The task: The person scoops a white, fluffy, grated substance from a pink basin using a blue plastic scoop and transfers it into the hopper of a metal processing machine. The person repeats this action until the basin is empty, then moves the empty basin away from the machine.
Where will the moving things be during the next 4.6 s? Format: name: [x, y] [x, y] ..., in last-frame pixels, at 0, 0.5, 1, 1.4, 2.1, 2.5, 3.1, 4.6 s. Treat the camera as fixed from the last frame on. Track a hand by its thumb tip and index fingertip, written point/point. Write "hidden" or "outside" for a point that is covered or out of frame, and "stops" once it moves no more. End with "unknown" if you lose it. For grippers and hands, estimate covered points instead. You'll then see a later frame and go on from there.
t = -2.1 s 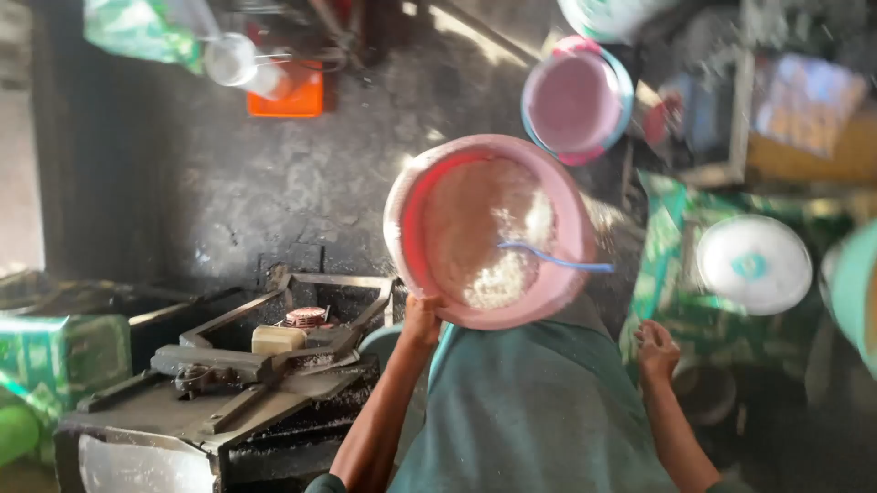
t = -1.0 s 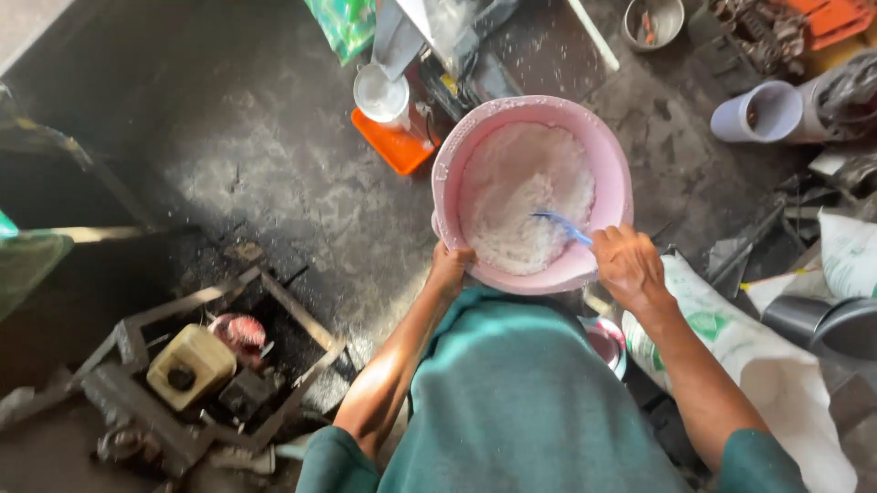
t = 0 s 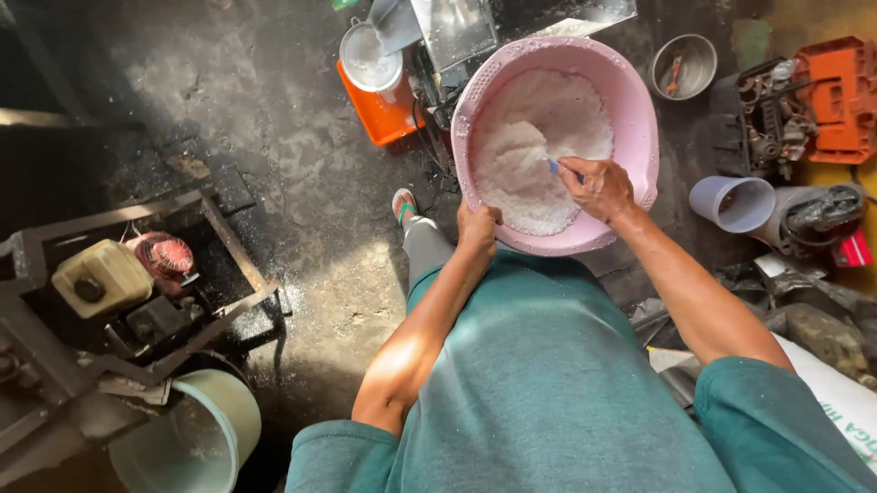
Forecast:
blue plastic scoop: [545, 163] [561, 164] [593, 108] outside [562, 75] [554, 122] [530, 160] [580, 83]
right hand: [561, 169]/[558, 163] [589, 172]/[580, 164] [637, 122]/[622, 115] outside [618, 81]/[606, 83] [621, 122]/[587, 119] [579, 185]/[566, 173] [623, 115]/[612, 94]

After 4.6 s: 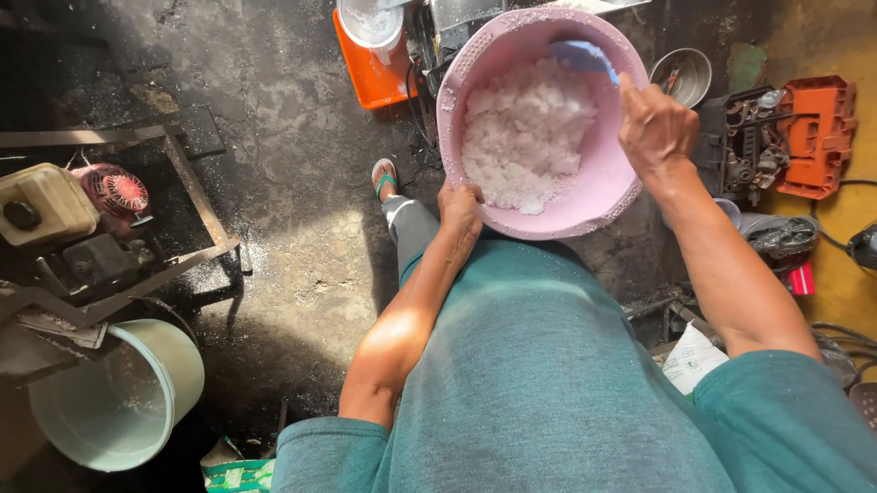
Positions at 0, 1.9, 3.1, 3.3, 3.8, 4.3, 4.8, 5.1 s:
blue plastic scoop: [589, 58] hidden [557, 128] [514, 147] [525, 180] [553, 178] outside [624, 25]
left hand: [483, 196]/[464, 168] [477, 193]/[468, 170] [476, 159]/[466, 152] [477, 154]/[469, 152] [477, 148]/[464, 143] [473, 148]/[464, 144] [467, 155]/[467, 150] [466, 155]/[467, 153]
right hand: [627, 99]/[619, 75] outside/[693, 2] [586, 169]/[581, 158] [541, 184]/[534, 173] [553, 212]/[543, 197] [583, 199]/[575, 181] [669, 10]/[666, 34] outside

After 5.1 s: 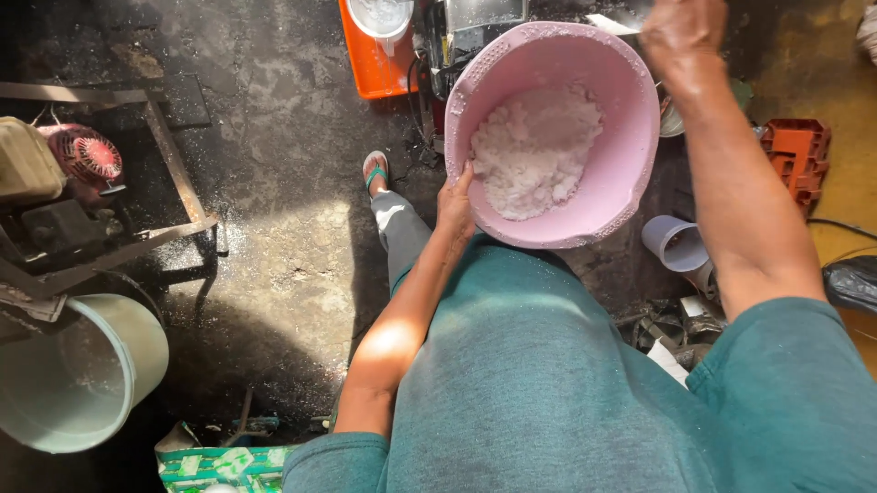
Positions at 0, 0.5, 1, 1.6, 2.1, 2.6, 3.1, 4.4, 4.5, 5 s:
blue plastic scoop: [643, 54] [595, 99] [552, 192] [572, 184] [582, 132] [594, 73] [555, 147] [554, 113] [527, 117] [578, 133]
white grated substance: [536, 149] [537, 152] [522, 155] [525, 160] [520, 156] [523, 155] [528, 166] [527, 168] [525, 166] [534, 168]
left hand: [471, 162]/[471, 160] [478, 151]/[475, 146] [480, 150]/[471, 148] [465, 159]/[460, 154] [462, 164]/[460, 160] [468, 159]/[467, 155] [476, 149]/[470, 146] [468, 144]/[467, 144] [468, 142]/[468, 142] [478, 151]/[473, 144]
right hand: outside/[648, 22] [642, 118]/[627, 110] [555, 202]/[551, 185] [595, 202]/[591, 185] [685, 17]/[685, 19] [662, 95]/[635, 83] [617, 145]/[597, 131] [591, 152]/[580, 144] [575, 148]/[568, 143] [621, 169]/[617, 151]

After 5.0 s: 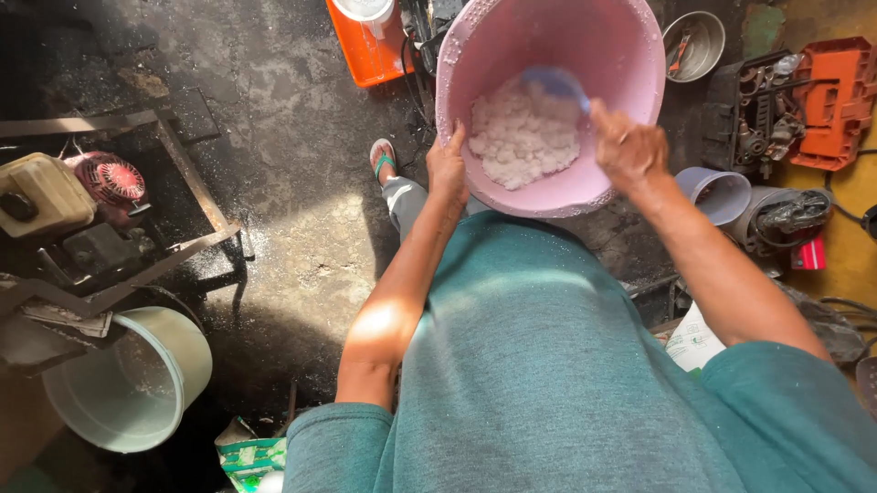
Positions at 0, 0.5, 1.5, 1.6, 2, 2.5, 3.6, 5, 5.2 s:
blue plastic scoop: [562, 86] [537, 173] outside outside outside [563, 115] [584, 39] [579, 121] [550, 157]
left hand: [463, 121]/[459, 115] [482, 124]/[465, 121] [462, 142]/[461, 137] [459, 143]/[459, 138] [456, 139]/[455, 132] [460, 112]/[462, 112] [456, 95]/[457, 84] [471, 91]/[467, 78] [478, 95]/[466, 80]
right hand: [614, 119]/[606, 100] [582, 218]/[566, 197] outside outside outside [624, 137]/[608, 123] [632, 68]/[620, 65] [608, 136]/[629, 135] [568, 168]/[562, 159]

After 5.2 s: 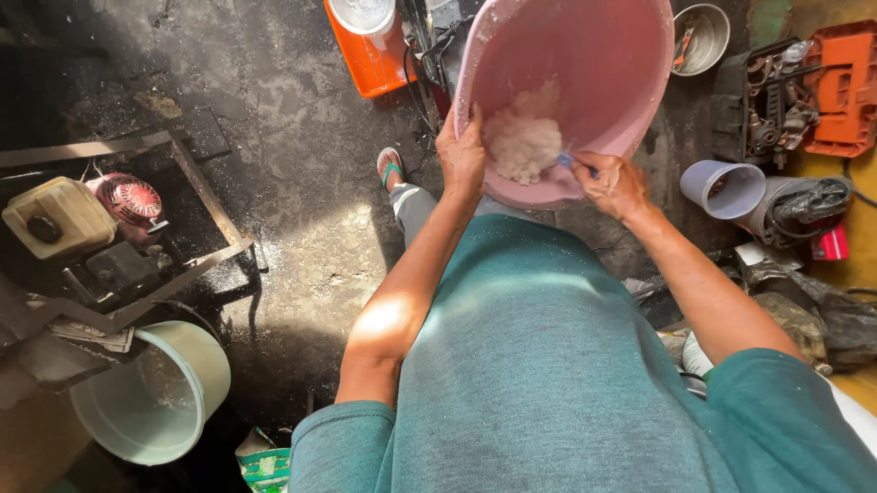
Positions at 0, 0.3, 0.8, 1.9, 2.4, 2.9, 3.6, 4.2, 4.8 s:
pink plastic basin: [563, 90] [560, 92] [538, 97] [296, 157] [170, 89] [90, 8] outside [146, 38] [265, 135]
blue plastic scoop: [556, 157] [543, 155] [576, 116] outside outside outside outside outside [388, 247]
white grated substance: [523, 137] [517, 140] [520, 148] [344, 178] [222, 114] [152, 47] [165, 24] [200, 69] [293, 173]
left hand: [482, 100]/[469, 86] [473, 106]/[462, 95] [455, 134]/[448, 127] [276, 239]/[294, 224] [140, 171]/[170, 168] [34, 79]/[75, 99] [70, 61]/[89, 71] [140, 127]/[138, 131] [219, 189]/[208, 179]
right hand: [575, 168]/[569, 159] [564, 162]/[555, 150] [613, 127]/[597, 121] outside outside outside outside outside [387, 286]/[399, 276]

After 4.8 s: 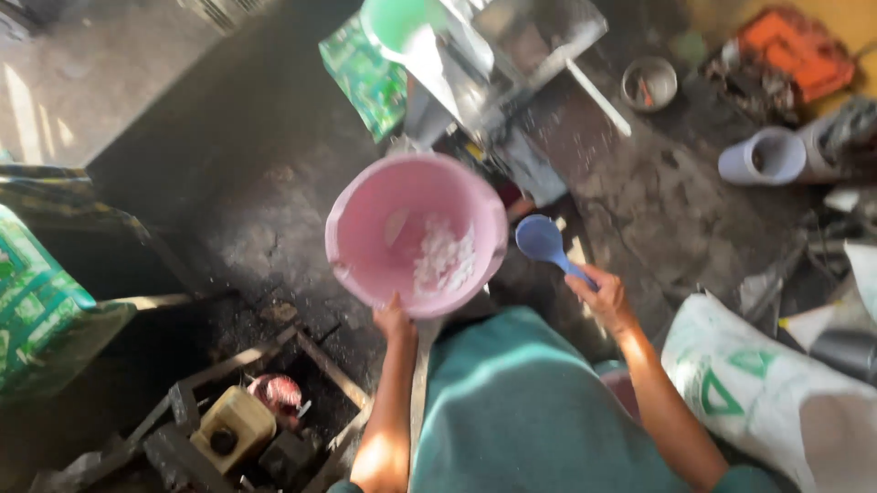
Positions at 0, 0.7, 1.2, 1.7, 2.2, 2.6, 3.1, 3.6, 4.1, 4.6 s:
pink plastic basin: [415, 236] [476, 321] [359, 378] [336, 399] [355, 366] [396, 318] [474, 244] [458, 203] [442, 220] [489, 215]
blue plastic scoop: [551, 249] [525, 336] [393, 365] [363, 382] [446, 350] [587, 367] [644, 320] [652, 108] [535, 24] [557, 1]
white grated substance: [441, 255] [475, 354] [376, 395] [359, 413] [383, 380] [425, 331] [503, 258] [488, 212] [472, 205] [515, 198]
left hand: [395, 288]/[382, 289] [430, 364]/[418, 352] [342, 444]/[329, 439] [317, 460]/[305, 467] [333, 434]/[326, 439] [374, 381]/[364, 384] [457, 297]/[437, 315] [447, 252]/[436, 261] [471, 266]/[460, 274] [523, 256]/[520, 267]
right hand: [568, 278]/[570, 271] [552, 358]/[569, 334] [415, 389]/[424, 354] [396, 395]/[398, 358] [475, 375]/[477, 370] [591, 394]/[587, 397] [648, 346]/[647, 344] [674, 144]/[671, 139] [570, 28]/[563, 23] outside/[589, 2]

